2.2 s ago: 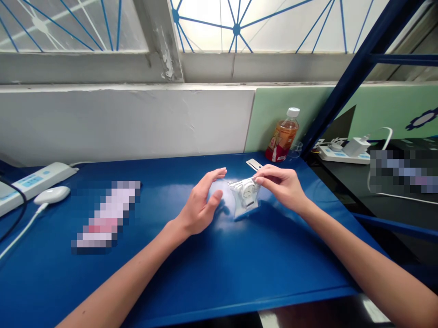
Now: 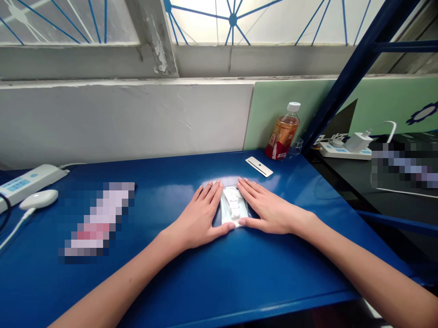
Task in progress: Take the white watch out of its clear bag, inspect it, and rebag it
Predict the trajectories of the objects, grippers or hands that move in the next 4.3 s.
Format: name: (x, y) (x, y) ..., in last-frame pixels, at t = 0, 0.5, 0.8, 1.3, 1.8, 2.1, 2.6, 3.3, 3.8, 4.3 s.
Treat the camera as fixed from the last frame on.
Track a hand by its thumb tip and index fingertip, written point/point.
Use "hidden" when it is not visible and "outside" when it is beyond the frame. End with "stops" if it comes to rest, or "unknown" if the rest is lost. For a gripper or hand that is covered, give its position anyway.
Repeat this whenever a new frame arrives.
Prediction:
clear plastic bag with white label: (233, 207) (233, 207) (233, 207) (233, 207) (233, 207) (233, 206) (231, 204) (227, 200) stops
left hand: (234, 226)/(227, 186) (234, 227)/(223, 185) (230, 231)/(222, 186) (230, 229)/(223, 186) (229, 229)/(223, 186) (229, 228)/(223, 185) (221, 216)/(222, 185) (222, 215)/(217, 187) stops

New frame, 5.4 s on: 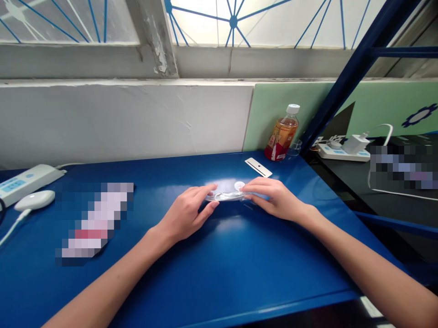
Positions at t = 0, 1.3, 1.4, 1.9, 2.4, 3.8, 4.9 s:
clear plastic bag with white label: (227, 193) (229, 202) (229, 202) (229, 202) (228, 202) (229, 203) (225, 203)
left hand: (215, 203)/(219, 189) (219, 222)/(214, 186) (219, 222)/(213, 187) (220, 221)/(215, 186) (219, 221)/(212, 185) (227, 217)/(220, 192) (221, 216)/(217, 189)
right hand: (249, 197)/(240, 194) (249, 224)/(238, 188) (248, 225)/(238, 188) (243, 223)/(236, 185) (240, 211)/(238, 178) (246, 199)/(232, 187) (246, 201)/(237, 196)

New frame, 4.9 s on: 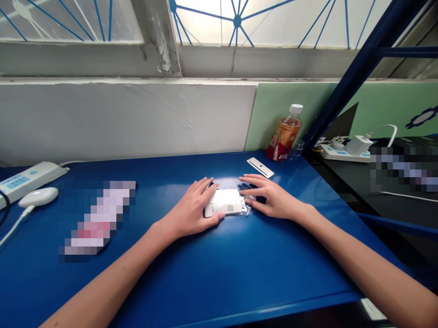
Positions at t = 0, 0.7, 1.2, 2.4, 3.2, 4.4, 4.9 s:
white wristwatch: hidden hidden (246, 196) (279, 177) (270, 179) (234, 183) (232, 185)
clear plastic bag with white label: (227, 202) (228, 201) (227, 199) (229, 201) (225, 199) (213, 193) (213, 193)
left hand: (223, 215)/(219, 188) (227, 214)/(222, 193) (224, 212)/(221, 190) (227, 214)/(219, 189) (240, 206)/(249, 200) (241, 194)/(254, 203) (241, 197)/(253, 206)
right hand: (248, 201)/(239, 195) (246, 205)/(239, 199) (252, 203)/(246, 192) (282, 158)/(277, 177) (269, 168)/(259, 157) (236, 163)/(213, 167) (243, 155)/(213, 172)

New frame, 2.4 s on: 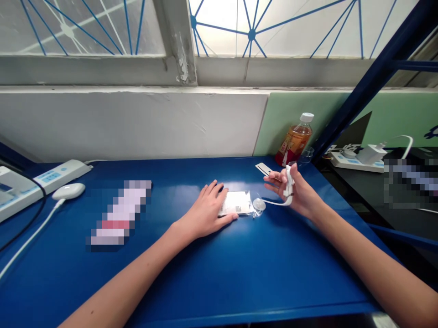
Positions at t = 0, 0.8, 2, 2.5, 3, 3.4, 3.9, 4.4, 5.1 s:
white wristwatch: (288, 183) (280, 185) (244, 187) stops
clear plastic bag with white label: (239, 203) (238, 201) (227, 195) stops
left hand: (236, 216)/(229, 191) (251, 208)/(259, 204) (251, 198)/(263, 207) (251, 200)/(262, 210) (251, 199)/(264, 212) (252, 199)/(263, 213) (249, 198)/(264, 214) (246, 200)/(262, 213) (244, 200)/(259, 213)
right hand: (292, 165)/(286, 183) (279, 174)/(269, 163) (246, 168)/(225, 171) (254, 160)/(225, 176) (261, 155)/(227, 175) (261, 154)/(227, 175) (264, 153)/(227, 173) (265, 156)/(227, 175) (253, 166)/(230, 173)

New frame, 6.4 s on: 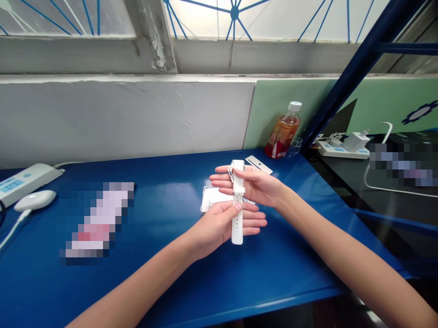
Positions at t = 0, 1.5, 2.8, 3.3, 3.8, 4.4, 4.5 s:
left hand: (246, 203)/(259, 210) (244, 208)/(260, 215) (239, 205)/(256, 207) (244, 199)/(249, 200) (244, 198)/(251, 207) (239, 196)/(250, 209) (239, 196)/(250, 208)
right hand: (233, 172)/(218, 171) (251, 148)/(216, 173) (239, 163)/(220, 168) (240, 163)/(221, 164) (257, 146)/(223, 167) stops

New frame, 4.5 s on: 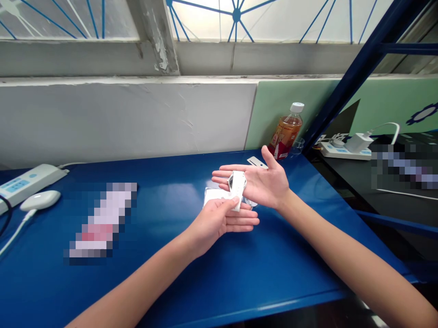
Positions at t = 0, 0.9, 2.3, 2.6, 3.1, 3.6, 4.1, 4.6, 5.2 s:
white wristwatch: (237, 188) (240, 184) (243, 194) (242, 194) (240, 195) (240, 195) (237, 193) hidden hidden
clear plastic bag with white label: (216, 195) (216, 195) (234, 198) stops
left hand: (241, 197)/(252, 210) (234, 188)/(239, 206) (233, 208)/(228, 190) (233, 209)/(228, 191) (233, 209)/(229, 191) (233, 208)/(228, 191) (234, 207)/(230, 192) (234, 210)/(229, 187) (233, 209)/(229, 187)
right hand: (260, 146)/(223, 168) (239, 179)/(233, 177) (250, 190)/(247, 185) (252, 198)/(244, 195) (247, 196)/(241, 194) (252, 189)/(244, 191) (249, 198)/(236, 188) (253, 192)/(240, 181) (241, 203)/(234, 197)

